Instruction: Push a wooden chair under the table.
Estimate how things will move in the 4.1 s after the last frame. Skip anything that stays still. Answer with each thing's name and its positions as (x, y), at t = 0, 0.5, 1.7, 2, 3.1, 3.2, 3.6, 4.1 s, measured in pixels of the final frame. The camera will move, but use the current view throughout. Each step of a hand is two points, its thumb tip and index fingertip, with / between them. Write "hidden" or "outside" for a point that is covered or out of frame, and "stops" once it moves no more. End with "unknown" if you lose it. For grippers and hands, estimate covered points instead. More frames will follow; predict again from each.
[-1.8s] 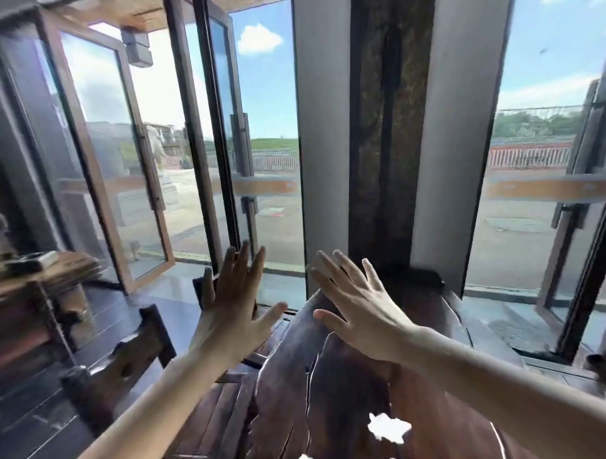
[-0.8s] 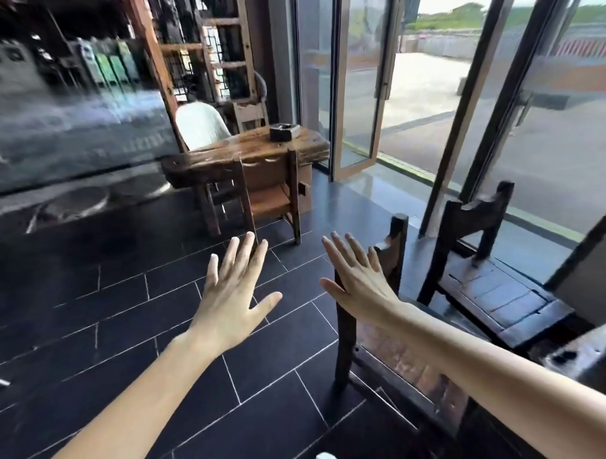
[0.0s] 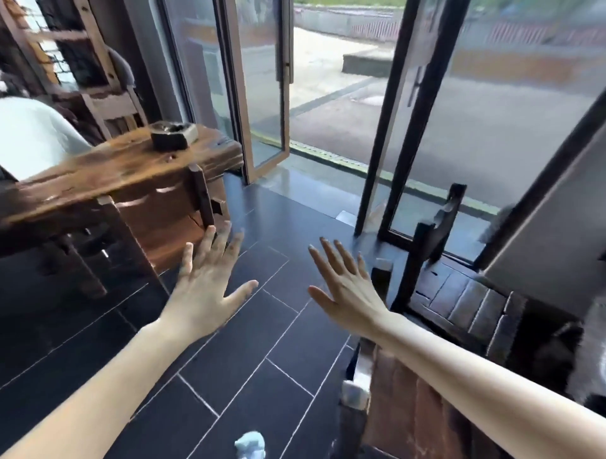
dark wooden chair: (398, 393) (398, 393) (398, 393) (400, 407) (425, 423) (429, 425) (453, 441) outside
left hand: (253, 281)/(237, 225) (357, 226)/(372, 190) (360, 272)/(392, 269) (366, 273)/(397, 268) (401, 285)/(422, 286) (408, 287)/(428, 288) (434, 295)/(457, 296) (466, 314)/(492, 313)
right hand: (308, 284)/(313, 243) (366, 244)/(390, 226) (348, 361)/(380, 384) (341, 360)/(373, 390) (391, 400)/(416, 417) (398, 403)/(423, 419) (423, 414)/(458, 432) outside

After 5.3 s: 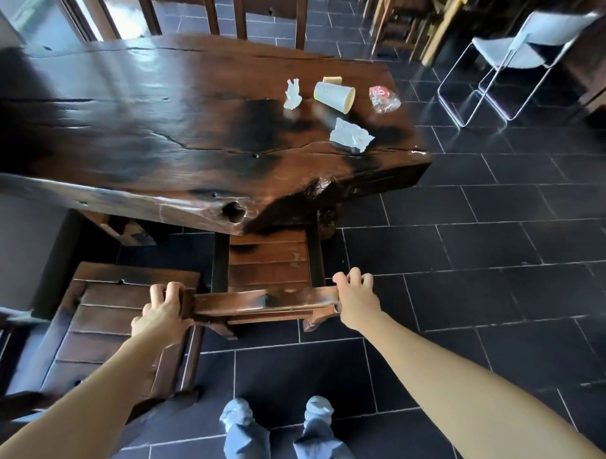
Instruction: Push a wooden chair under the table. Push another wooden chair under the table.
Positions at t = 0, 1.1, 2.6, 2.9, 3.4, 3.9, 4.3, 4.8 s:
left hand: (192, 320)/(179, 295) (187, 325)/(182, 301) (200, 309)/(196, 280) (205, 305)/(194, 279) (220, 327)/(197, 288) (209, 377)/(174, 333) outside outside
right hand: (346, 311)/(339, 277) (354, 319)/(342, 289) (353, 292)/(345, 265) (354, 294)/(344, 267) (347, 296)/(345, 265) (277, 346)/(269, 296) (98, 439)/(79, 375) outside

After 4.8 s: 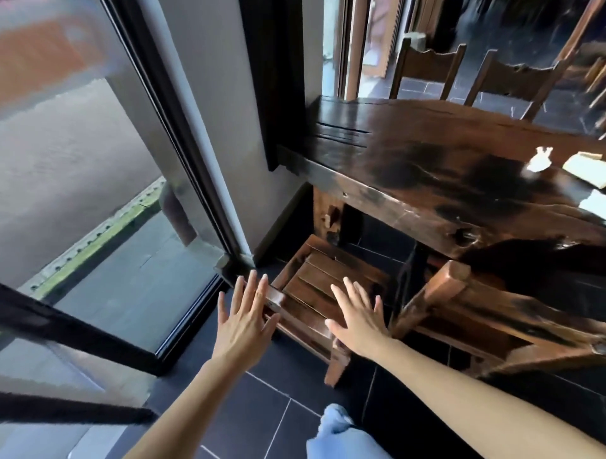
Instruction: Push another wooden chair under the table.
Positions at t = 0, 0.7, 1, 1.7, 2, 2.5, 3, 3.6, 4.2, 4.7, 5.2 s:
dark wooden chair: (492, 317) (492, 317) (492, 317) (492, 317) (492, 317) (492, 317) (492, 317) (468, 299) (470, 293) (477, 293) (474, 300)
dark wooden chair: (312, 303) (317, 299) (315, 300) (316, 294) (323, 282) (332, 270) (343, 265) (352, 265) (350, 269) (354, 265) (346, 272)
left hand: (277, 314)/(264, 274) (256, 267)/(252, 240) (232, 296)/(245, 277) (223, 288)/(249, 278) (234, 267)/(261, 257) (247, 250)/(275, 242) (275, 242)/(298, 231) (297, 243)/(317, 228) (297, 236)/(312, 228) (345, 242)/(346, 235) (378, 268)/(385, 262)
right hand: (329, 318)/(335, 282) (332, 317)/(334, 308) (334, 319)/(341, 309) (340, 341)/(340, 323) (342, 318)/(342, 302) (356, 300)/(360, 287) (384, 289)/(393, 275) (402, 264)/(416, 247) (426, 282)/(438, 260) (447, 284)/(451, 249) (466, 299)/(463, 286)

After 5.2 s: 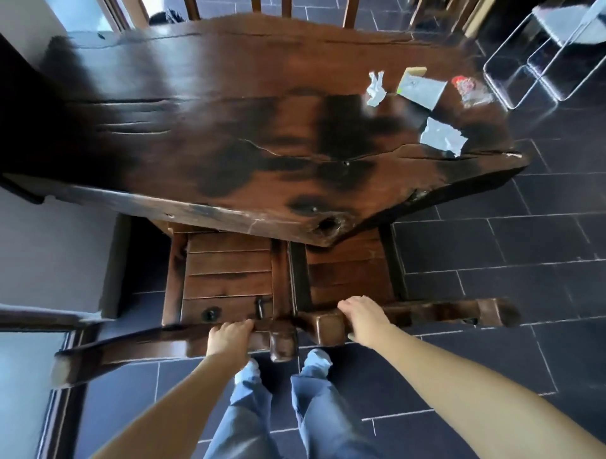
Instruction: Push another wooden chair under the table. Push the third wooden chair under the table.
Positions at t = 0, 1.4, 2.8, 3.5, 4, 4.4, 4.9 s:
dark wooden chair: (358, 289) (356, 289) (353, 308) stops
dark wooden chair: (223, 298) (225, 302) (214, 314) (217, 322) (231, 310) (231, 310) hidden
left hand: (240, 347)/(249, 325) (247, 348)/(254, 327) (216, 363)/(233, 333) (227, 363)/(240, 337) (257, 328)/(261, 307) (454, 341)/(467, 280) outside
right hand: (350, 333)/(343, 312) (355, 327)/(334, 315) (278, 368)/(275, 325) (291, 378)/(278, 346) (348, 359)/(341, 325) (434, 354)/(455, 306) outside

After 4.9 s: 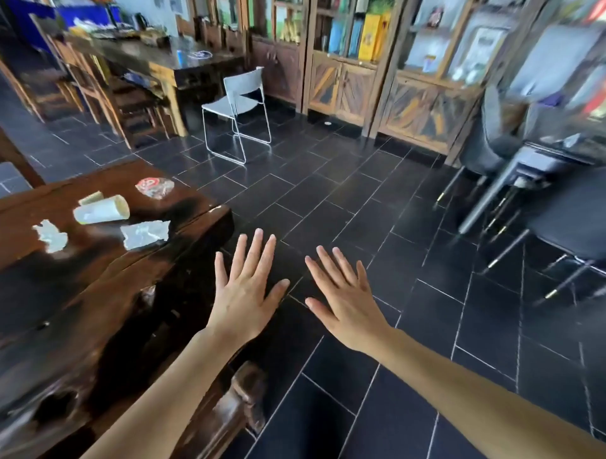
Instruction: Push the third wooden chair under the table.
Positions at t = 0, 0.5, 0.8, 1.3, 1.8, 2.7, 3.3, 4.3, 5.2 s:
wooden chair with orange-brown seat: (17, 163) (17, 163) (17, 163) (17, 163) (17, 163) (17, 163) (17, 163) (17, 163) outside
left hand: (286, 280)/(271, 234) (308, 194)/(293, 165) (279, 136)/(267, 116) (245, 92)/(230, 80) (191, 73)/(171, 65) (84, 43)/(64, 39) outside outside outside
right hand: (309, 297)/(309, 257) (328, 204)/(324, 181) (293, 145)/(290, 130) (259, 98)/(254, 86) (200, 73)/(188, 65) (89, 55)/(74, 49) outside outside outside

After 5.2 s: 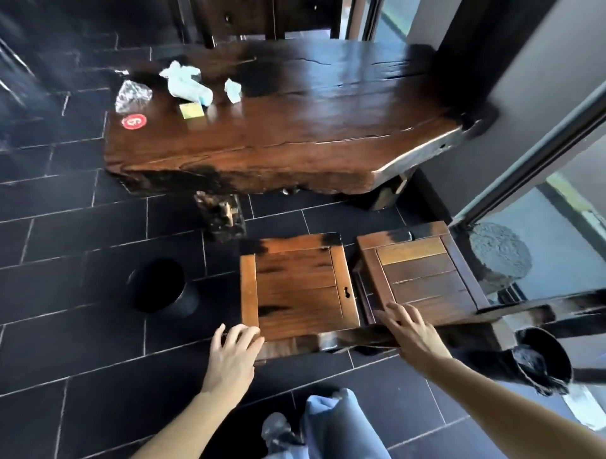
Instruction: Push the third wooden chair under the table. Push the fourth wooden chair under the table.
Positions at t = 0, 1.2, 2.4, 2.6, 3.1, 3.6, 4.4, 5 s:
wooden chair with orange-brown seat: (298, 303) (287, 251) (287, 248) (285, 247) (269, 253) stops
left hand: (244, 396)/(256, 360) (250, 266)/(246, 251) (247, 265)/(247, 253) (257, 253)/(250, 245) (401, 209)/(391, 176) (528, 294)/(523, 255) (510, 344)/(501, 320) (503, 341)/(497, 320)
right hand: (405, 367)/(379, 316) (367, 253)/(351, 235) (355, 241)/(350, 226) (353, 238)/(349, 218) (419, 222)/(418, 190) (558, 271)/(558, 242) outside/(605, 278) (591, 287)/(574, 265)

